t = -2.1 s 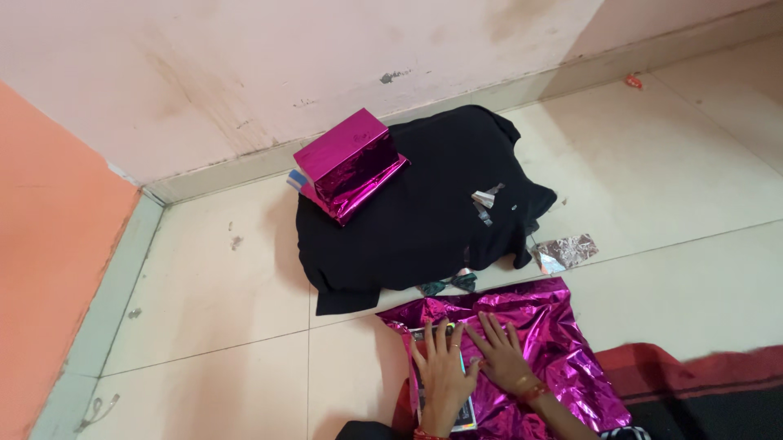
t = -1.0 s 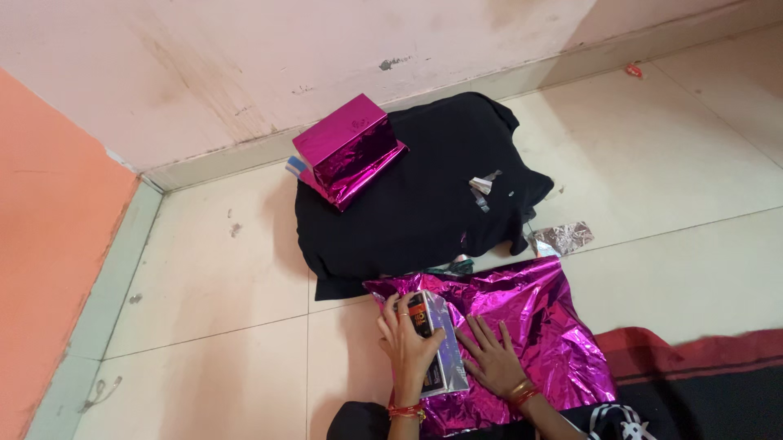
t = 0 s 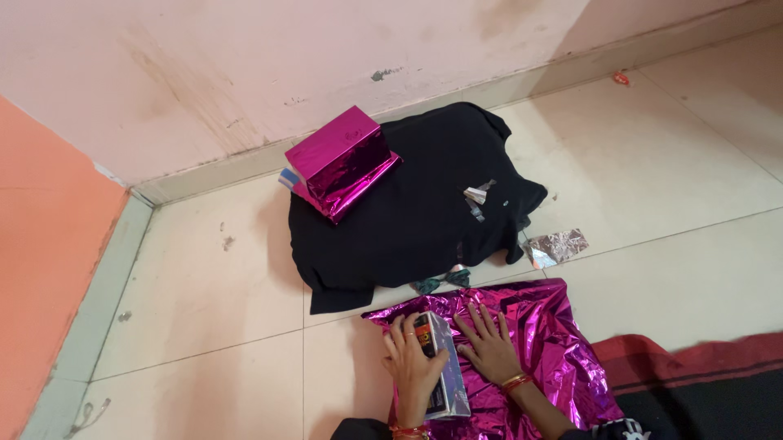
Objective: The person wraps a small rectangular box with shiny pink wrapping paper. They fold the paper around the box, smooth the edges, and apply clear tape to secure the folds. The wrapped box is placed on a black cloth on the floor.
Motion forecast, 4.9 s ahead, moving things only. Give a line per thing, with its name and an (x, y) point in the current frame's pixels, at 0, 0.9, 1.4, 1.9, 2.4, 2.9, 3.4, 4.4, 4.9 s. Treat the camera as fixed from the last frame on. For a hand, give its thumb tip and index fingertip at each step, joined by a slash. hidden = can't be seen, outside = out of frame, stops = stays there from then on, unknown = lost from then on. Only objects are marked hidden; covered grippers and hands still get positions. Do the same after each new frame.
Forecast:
small printed holographic box: (438, 365) (439, 364) (413, 352) (412, 347) (419, 344) (432, 342) (432, 336) (418, 332) (413, 335)
shiny pink wrapping paper sheet: (502, 361) (503, 357) (490, 355) (490, 358) (491, 366) (486, 293) (488, 295) (483, 341) (501, 335)
left hand: (446, 353)/(414, 315) (450, 347)/(414, 311) (410, 338)/(371, 313) (417, 341)/(379, 315) (437, 362)/(394, 322) (406, 339)/(414, 324) (407, 336)/(416, 326) (402, 354)/(382, 316) (395, 356)/(382, 326)
right hand: (457, 346)/(457, 313) (524, 295)/(537, 280) (554, 275)/(555, 275) (543, 310)/(551, 294) (552, 350)/(563, 314) (510, 258)/(501, 227) (512, 250)/(503, 224) (552, 318)/(546, 311) (569, 344)/(589, 334)

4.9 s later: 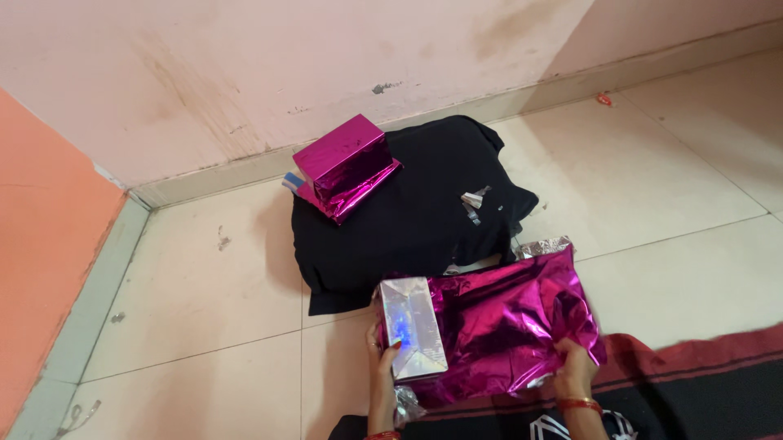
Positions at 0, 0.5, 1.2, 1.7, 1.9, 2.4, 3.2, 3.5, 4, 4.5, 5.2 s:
small printed holographic box: (412, 328) (441, 339) (443, 346) (454, 346) (454, 344) (467, 346) stops
shiny pink wrapping paper sheet: (495, 330) (508, 344) (518, 347) (524, 350) (524, 348) (529, 354) (523, 351) stops
left hand: (395, 346)/(382, 320) (437, 350)/(405, 326) (455, 368)/(412, 328) (475, 368)/(435, 329) (473, 365)/(429, 326) (438, 336)/(433, 334) (441, 339)/(433, 342) (435, 341)/(432, 343) (459, 352)/(431, 333) (454, 346)/(431, 334) (450, 348)/(429, 338)
right hand: (558, 341)/(576, 332) (622, 349)/(653, 331) (456, 326)/(459, 295) (455, 324)/(463, 292) (477, 307)/(478, 288) (468, 332)/(490, 300) (443, 377)/(473, 310) (447, 336)/(469, 307) (436, 304)/(436, 305) (445, 295)/(446, 293) (440, 313)/(438, 306)

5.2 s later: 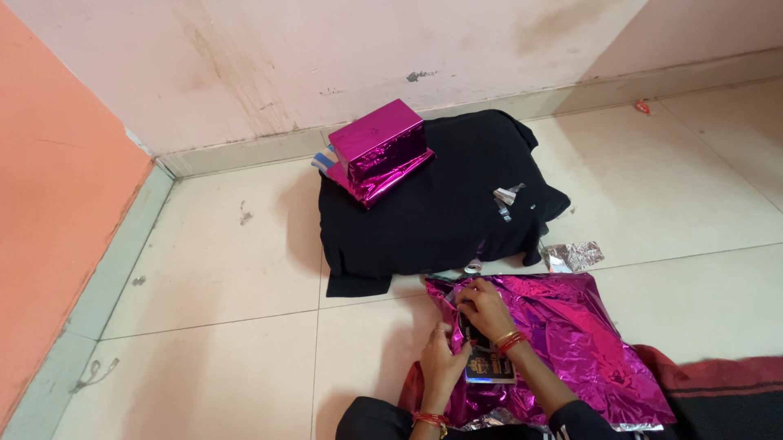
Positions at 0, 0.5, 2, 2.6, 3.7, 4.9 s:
right hand: (462, 306)/(460, 299) (462, 304)/(461, 301) (472, 314)/(476, 304) (480, 272)/(481, 268) (478, 219)/(484, 196) (480, 318)/(482, 315)

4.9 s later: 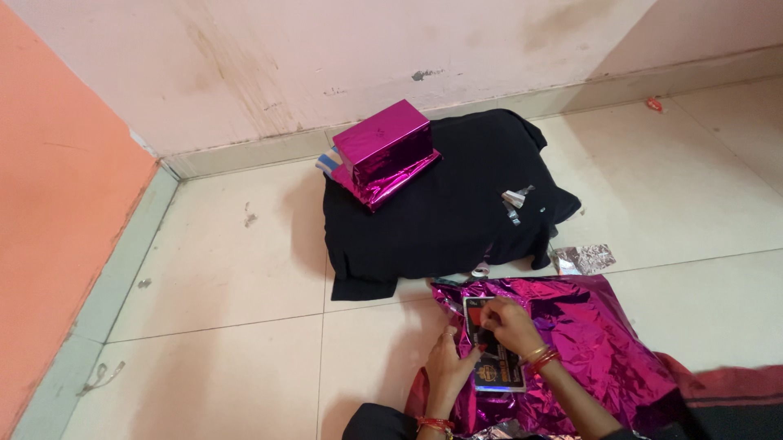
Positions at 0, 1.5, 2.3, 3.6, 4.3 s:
left hand: (479, 349)/(455, 331) (485, 345)/(456, 328) (443, 305)/(450, 296) (438, 301)/(434, 302) (445, 299)/(440, 298)
right hand: (486, 323)/(488, 320) (462, 284)/(467, 270) (452, 309)/(458, 297) (459, 310)/(458, 305) (470, 224)/(470, 212)

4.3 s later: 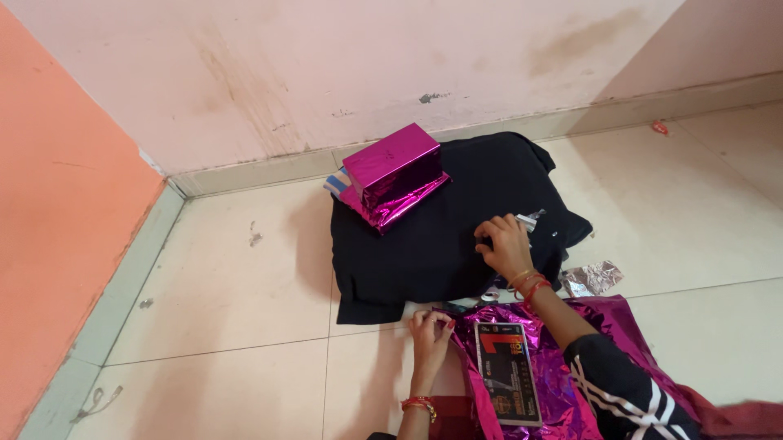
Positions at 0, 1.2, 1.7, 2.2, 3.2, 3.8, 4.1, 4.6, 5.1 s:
shiny pink wrapping paper sheet: (558, 369) (568, 388) stops
left hand: (453, 323)/(448, 322) (468, 351)/(470, 347) (468, 373)/(470, 368) (480, 380)/(474, 377) (469, 369)/(477, 356) (467, 357)/(462, 351) (466, 355)/(466, 348) (466, 353)/(470, 347) (487, 366)/(474, 363)
right hand: (478, 247)/(479, 236) (489, 372)/(479, 351) (497, 368)/(481, 356) (497, 369)/(483, 359) (473, 394)/(485, 387) (475, 389)/(480, 383) (483, 390)/(481, 378) (484, 392)/(481, 382) (499, 372)/(500, 368)

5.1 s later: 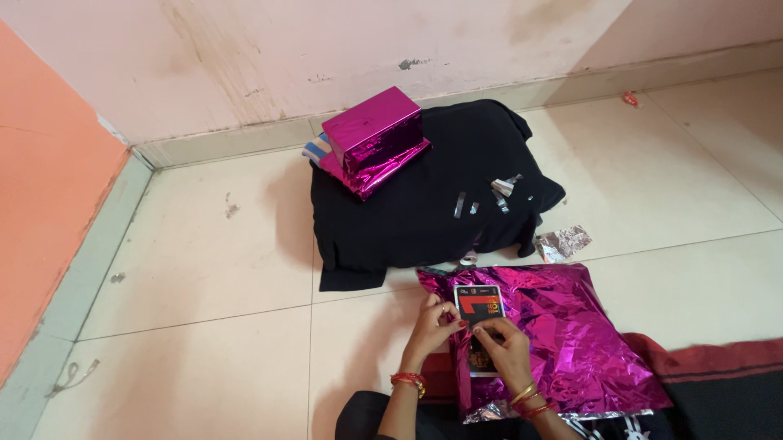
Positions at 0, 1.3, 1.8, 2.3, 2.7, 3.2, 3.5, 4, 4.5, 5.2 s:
small printed holographic box: (483, 330) (486, 328) (486, 328) (486, 328) (486, 328) (482, 329) (483, 322) (549, 311) (493, 332) (507, 315)
shiny pink wrapping paper sheet: (538, 342) (534, 341) (534, 337) (534, 337) (533, 343) (526, 343) (524, 336) (515, 341) stops
left hand: (466, 325)/(454, 323) (467, 318)/(455, 315) (472, 318)/(457, 314) (470, 317)/(456, 314) (436, 318)/(425, 317) (419, 315)/(395, 299) (415, 321)/(392, 304) (424, 328)/(395, 318) (418, 315)/(401, 322) (410, 314)/(393, 311)
right hand: (477, 330)/(479, 326) (475, 225)/(478, 222) (475, 216)/(481, 213) (489, 209)/(504, 199) (473, 310)/(477, 297) (447, 340)/(484, 296) (473, 329)/(507, 288) (528, 321)/(575, 283) (476, 341)/(508, 294) (481, 327)/(511, 288)

